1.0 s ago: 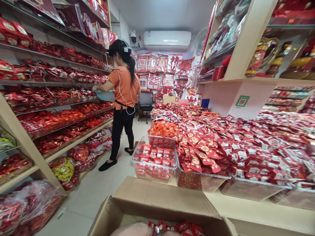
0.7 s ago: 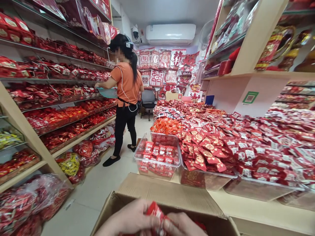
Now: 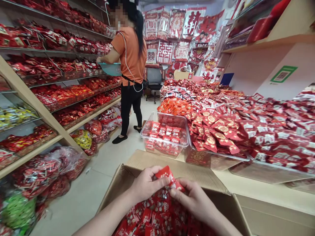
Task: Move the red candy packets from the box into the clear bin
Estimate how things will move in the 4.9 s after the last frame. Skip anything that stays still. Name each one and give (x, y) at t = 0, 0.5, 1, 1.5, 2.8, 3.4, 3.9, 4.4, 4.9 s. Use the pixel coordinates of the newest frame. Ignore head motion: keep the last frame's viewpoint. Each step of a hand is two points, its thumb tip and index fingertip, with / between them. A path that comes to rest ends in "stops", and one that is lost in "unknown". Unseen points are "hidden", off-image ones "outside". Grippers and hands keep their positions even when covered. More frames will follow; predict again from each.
red candy packet: (167, 178) (166, 181) (168, 184) (168, 184) hidden hidden hidden hidden hidden
left hand: (170, 179)/(168, 181) (171, 182)/(166, 184) (171, 188)/(164, 185) (171, 186)/(166, 185) (163, 183)/(168, 181) (169, 208)/(171, 208) outside/(163, 216) outside/(166, 222) (181, 191)/(182, 183)
right hand: (172, 190)/(169, 190) (169, 192)/(166, 187) (170, 197)/(168, 187) (168, 198)/(168, 185) unknown

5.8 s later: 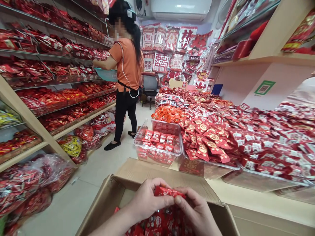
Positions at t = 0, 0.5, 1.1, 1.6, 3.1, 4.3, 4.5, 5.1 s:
red candy packet: (168, 193) (167, 201) (145, 137) (144, 139) (146, 139) hidden hidden hidden
red candy packet: hidden hidden hidden hidden hidden hidden (176, 234) (175, 189)
red candy packet: hidden hidden hidden hidden hidden hidden (161, 213) (156, 186)
left hand: (176, 198)/(171, 191) (169, 208)/(172, 188) (157, 186)/(159, 181) (157, 186)/(159, 182) (157, 185)/(159, 181) outside outside/(167, 227) (173, 196)/(166, 184)
right hand: (178, 196)/(175, 192) (169, 208)/(166, 190) (146, 139)/(150, 139) (144, 154)/(147, 149) (149, 157)/(150, 151) outside outside/(170, 227) (180, 187)/(178, 184)

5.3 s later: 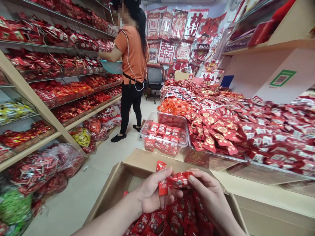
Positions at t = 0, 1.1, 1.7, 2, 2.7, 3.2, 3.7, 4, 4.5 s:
red candy packet: (180, 180) (170, 134) (159, 131) (158, 131) hidden hidden hidden hidden hidden
red candy packet: (162, 180) (160, 173) (160, 171) (161, 172) (165, 174) (171, 177) (169, 169) (169, 171) (173, 134)
left hand: (174, 171)/(177, 177) (174, 177)/(167, 174) (172, 179)/(167, 174) (172, 181)/(167, 175) (176, 188)/(166, 168) (170, 170)/(169, 166) (174, 173)/(173, 169) (172, 173)/(173, 173) (167, 168)/(166, 168)
right hand: (190, 178)/(187, 176) (172, 131)/(174, 131) (157, 149)/(163, 143) (157, 146)/(159, 143) (168, 172)/(167, 171) (181, 177)/(177, 161) (176, 169)/(173, 172) (175, 176)/(173, 165) (177, 136)/(178, 138)

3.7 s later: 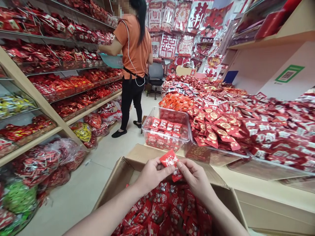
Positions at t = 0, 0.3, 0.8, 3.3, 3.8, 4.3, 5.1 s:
red candy packet: (171, 164) (171, 166) (174, 130) hidden hidden hidden hidden
red candy packet: hidden hidden hidden hidden hidden (175, 183) (181, 176)
left hand: (176, 168)/(175, 164) (174, 168)/(175, 167) (168, 163)/(168, 163) (166, 201)/(165, 188) (165, 198)/(164, 194) (172, 195)/(178, 184) (181, 177)/(181, 169)
right hand: (178, 164)/(174, 167) (176, 170)/(175, 160) (179, 132)/(180, 134) unknown

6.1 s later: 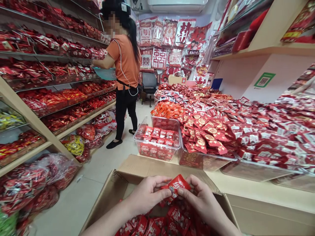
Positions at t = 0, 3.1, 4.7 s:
left hand: (170, 188)/(173, 177) (156, 148)/(154, 146) (155, 145)/(150, 145)
right hand: (180, 189)/(184, 193) (163, 157)/(162, 150) (165, 145)/(165, 144)

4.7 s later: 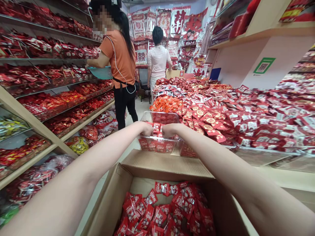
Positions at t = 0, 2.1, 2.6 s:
red candy packet: hidden (176, 167) (172, 155)
left hand: (156, 139)/(151, 140) (180, 164)/(185, 157) (171, 154)/(175, 147)
right hand: (165, 138)/(165, 137) (177, 158)/(176, 163) (177, 149)/(177, 150)

